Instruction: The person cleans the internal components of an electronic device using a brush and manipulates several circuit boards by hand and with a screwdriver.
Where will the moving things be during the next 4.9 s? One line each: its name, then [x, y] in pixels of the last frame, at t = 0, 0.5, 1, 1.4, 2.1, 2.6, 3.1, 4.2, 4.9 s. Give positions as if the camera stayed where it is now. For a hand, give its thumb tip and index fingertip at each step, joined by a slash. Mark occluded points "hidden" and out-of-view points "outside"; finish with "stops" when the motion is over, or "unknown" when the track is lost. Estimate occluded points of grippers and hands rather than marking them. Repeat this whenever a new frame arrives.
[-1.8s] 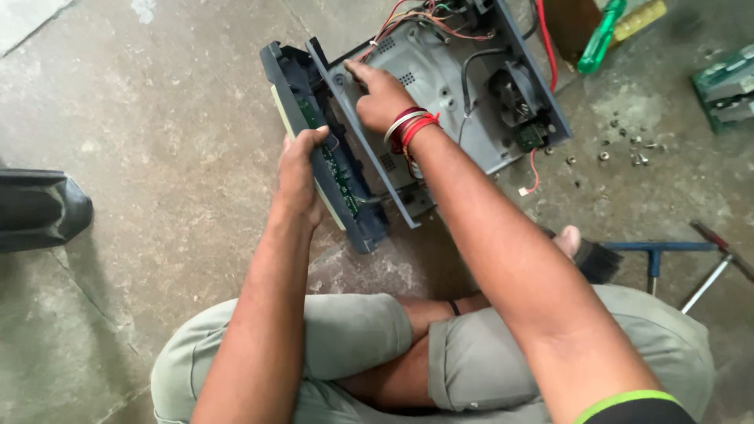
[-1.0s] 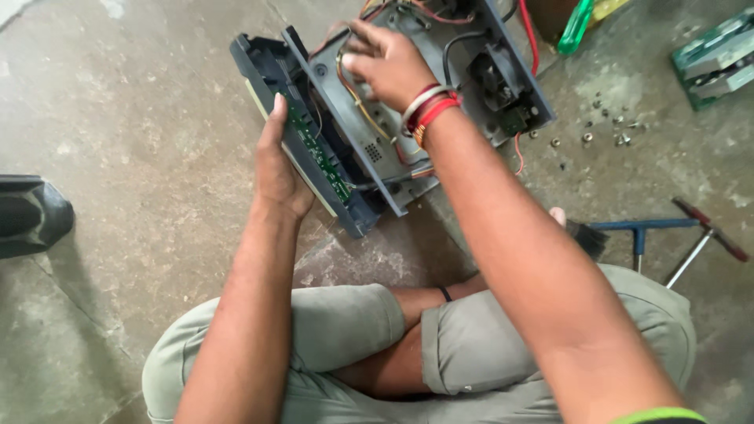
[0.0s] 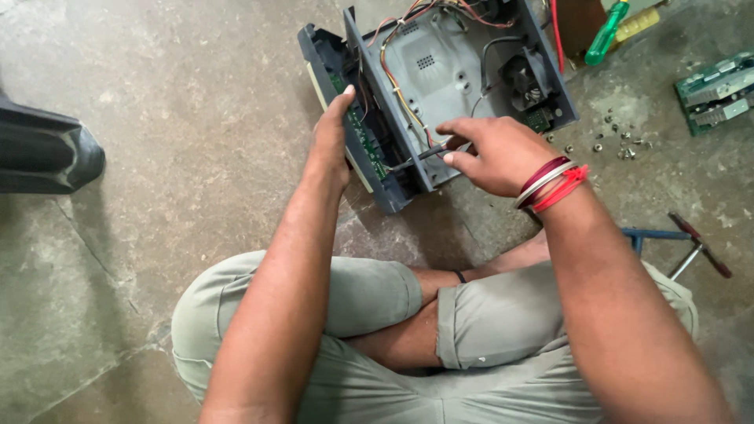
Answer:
dark grey front panel with cream face: [353, 118] [359, 111] [356, 109] [356, 108] [360, 113] [374, 106] [376, 105] [310, 89] [313, 88]
open grey metal chassis with wiring: [459, 77] [450, 71] [444, 74] [445, 71] [457, 75] [469, 77] [466, 73] [409, 93] [406, 94]
left hand: [348, 87]/[369, 95] [351, 83]/[368, 94] [348, 79]/[362, 92] [350, 82]/[362, 89] [363, 92]/[365, 99] [362, 91]/[367, 91] [365, 95]/[359, 92] [281, 56]/[330, 66] [260, 68]/[292, 43]
right hand: [449, 159]/[442, 129] [441, 172]/[429, 139] [438, 173]/[425, 143] [439, 172]/[426, 140] [428, 182]/[426, 161] [428, 181]/[428, 166] [416, 172]/[421, 166] [359, 155]/[341, 137] [464, 79]/[492, 53]

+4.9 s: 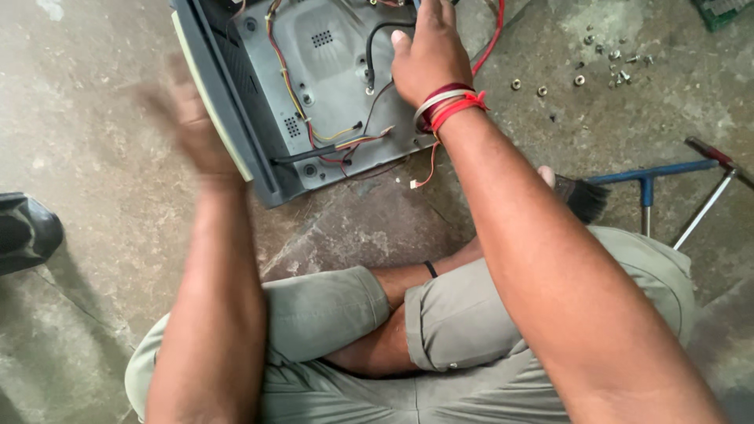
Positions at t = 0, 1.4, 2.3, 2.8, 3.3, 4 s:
open grey metal chassis with wiring: [336, 71] [339, 76] [343, 69] [333, 71] [335, 68] [318, 61]
left hand: [140, 96]/[191, 48] [171, 127]/[222, 141] [159, 60]/[215, 45] [159, 37]/[229, 26] outside outside
right hand: [398, 34]/outside [399, 33]/[417, 24] [407, 39]/outside [400, 41]/[425, 3] [403, 43]/[427, 5] [400, 39]/[419, 1]

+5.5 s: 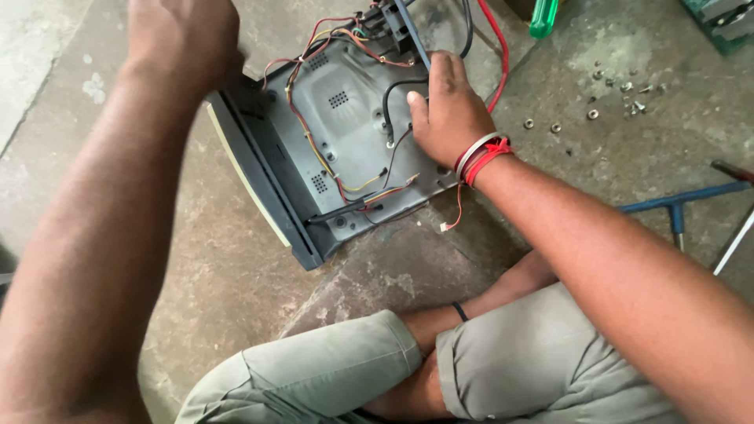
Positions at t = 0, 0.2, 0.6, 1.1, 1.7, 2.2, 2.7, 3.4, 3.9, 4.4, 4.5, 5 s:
dark grey front panel with cream face: [259, 171] [258, 169] [258, 169] [260, 165] [248, 169] [237, 177] [230, 174] [243, 168] [241, 165] stops
open grey metal chassis with wiring: [348, 127] [351, 126] [351, 126] [355, 125] [352, 143] [348, 159] [351, 161] [345, 141] stops
right hand: [413, 96]/[432, 60] [414, 96]/[433, 59] [414, 92]/[435, 58] [415, 89]/[435, 51] [408, 107]/[432, 58] [398, 161]/[427, 100] [403, 185]/[424, 99] [328, 247]/[308, 241] [311, 230]/[312, 235] [304, 225]/[307, 224] [306, 231]/[306, 238] [305, 227]/[303, 239]

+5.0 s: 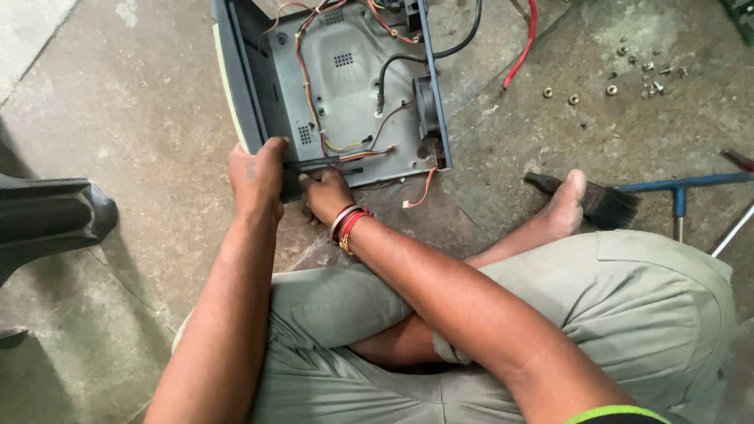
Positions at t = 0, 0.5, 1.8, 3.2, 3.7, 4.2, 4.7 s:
dark grey front panel with cream face: [240, 88] [241, 97] [239, 129] stops
open grey metal chassis with wiring: [346, 87] [343, 89] [352, 116] stops
left hand: [280, 138]/[279, 135] [272, 122]/[265, 121] [411, 232]/[414, 228] [437, 319]/[428, 314] [427, 326]/[438, 304] [350, 272]/[342, 264] [171, 322]/[123, 308]
right hand: [300, 175]/[296, 187] [302, 190]/[296, 185] [567, 28]/[560, 14] [547, 37]/[543, 7] [543, 45]/[540, 11] [522, 74]/[526, 40] [501, 358]/[490, 349]

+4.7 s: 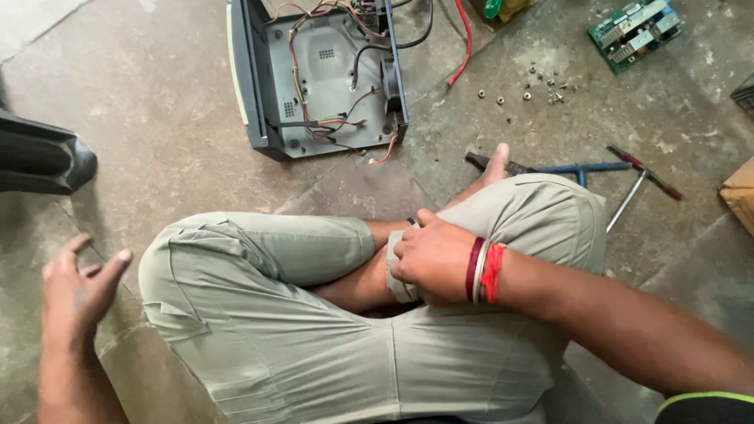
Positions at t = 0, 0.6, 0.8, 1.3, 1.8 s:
left hand: [129, 257]/[84, 239] [133, 326]/[106, 308] [149, 342]/[123, 325] [114, 335]/[88, 321] [130, 147]/[110, 107]
right hand: [424, 287]/[415, 280] [461, 263]/[467, 244] [689, 202]/[674, 212] [607, 256]/[587, 249] [602, 271]/[602, 256]

